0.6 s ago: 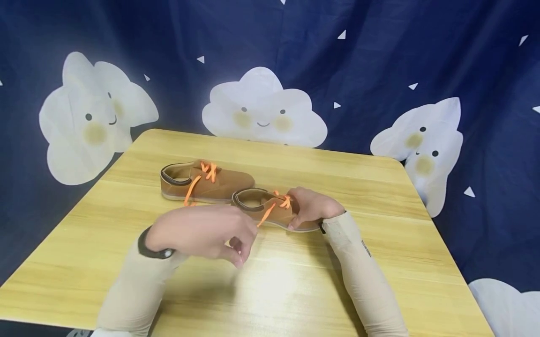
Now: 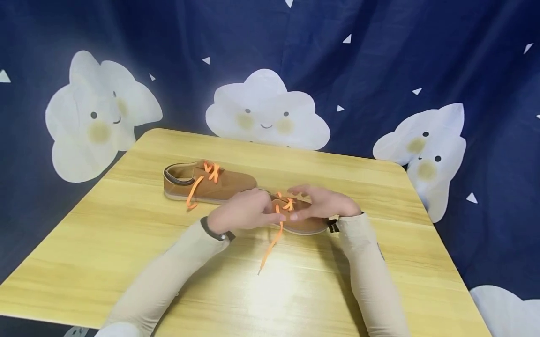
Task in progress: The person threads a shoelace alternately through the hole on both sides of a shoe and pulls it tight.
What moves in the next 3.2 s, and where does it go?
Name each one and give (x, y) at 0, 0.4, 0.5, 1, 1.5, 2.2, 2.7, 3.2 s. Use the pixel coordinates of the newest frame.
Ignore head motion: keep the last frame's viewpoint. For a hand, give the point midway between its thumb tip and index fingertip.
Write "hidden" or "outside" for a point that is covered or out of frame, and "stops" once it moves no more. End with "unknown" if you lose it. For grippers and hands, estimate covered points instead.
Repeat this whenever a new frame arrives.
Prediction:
orange shoelace: (278, 227) (270, 227) (269, 225) (267, 224) (274, 216) (269, 217) stops
left hand: (268, 224) (272, 221) (272, 221) (269, 223) (267, 224) (262, 228) (241, 216) unknown
right hand: (288, 204) (278, 200) (277, 203) (281, 207) (279, 208) (299, 222) (306, 229) unknown

